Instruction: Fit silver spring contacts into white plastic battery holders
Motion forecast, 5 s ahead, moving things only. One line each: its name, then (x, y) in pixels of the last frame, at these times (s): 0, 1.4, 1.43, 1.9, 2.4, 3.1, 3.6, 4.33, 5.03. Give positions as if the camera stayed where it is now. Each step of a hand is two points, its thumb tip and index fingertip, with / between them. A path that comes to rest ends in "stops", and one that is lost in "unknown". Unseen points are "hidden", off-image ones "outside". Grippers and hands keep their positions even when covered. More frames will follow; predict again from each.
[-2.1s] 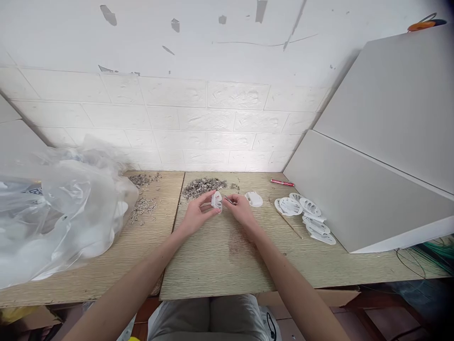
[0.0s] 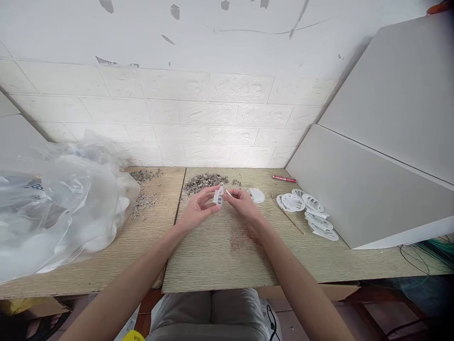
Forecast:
round white plastic battery holder: (219, 196) (213, 194) (214, 194) (215, 195) (216, 196) (216, 194) (220, 202) (221, 204) (217, 217)
left hand: (221, 207)/(222, 189) (214, 199)/(213, 185) (214, 200)/(213, 185) (216, 201)/(216, 186) (219, 205)/(218, 190) (216, 202)/(215, 186) (214, 197)/(216, 191) (215, 196)/(216, 203) (215, 207)/(216, 205)
right hand: (222, 195)/(225, 201) (225, 196)/(220, 198) (224, 196)/(220, 199) (224, 197)/(220, 201) (223, 199)/(220, 204) (222, 194)/(221, 202) (222, 194)/(220, 197) (219, 196)/(219, 199) (217, 205)/(216, 207)

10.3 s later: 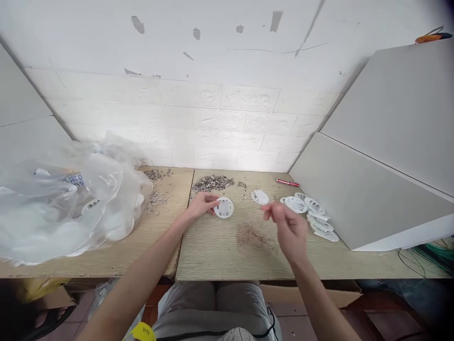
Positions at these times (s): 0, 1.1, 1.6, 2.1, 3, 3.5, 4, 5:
round white plastic battery holder: (223, 207) (290, 227) (295, 225) stops
round white plastic battery holder: (260, 197) (260, 197) (255, 192) (213, 191) (210, 198) (217, 199) stops
small silver spring contact: hidden hidden hidden (225, 189) (221, 190) (221, 194) stops
left hand: (223, 203)/(221, 202) (213, 198)/(215, 202) (218, 200)/(219, 200) (213, 189)/(213, 190) (216, 193)/(207, 193) (219, 192)/(212, 196) (221, 195)/(218, 196) (220, 195)/(220, 193)
right hand: (267, 207)/(256, 212) (286, 211)/(291, 224) (252, 193)/(258, 199) (226, 189)/(225, 192) (222, 192)/(220, 190) (222, 195)/(219, 194) (217, 198)/(219, 196) (221, 195)/(220, 197)

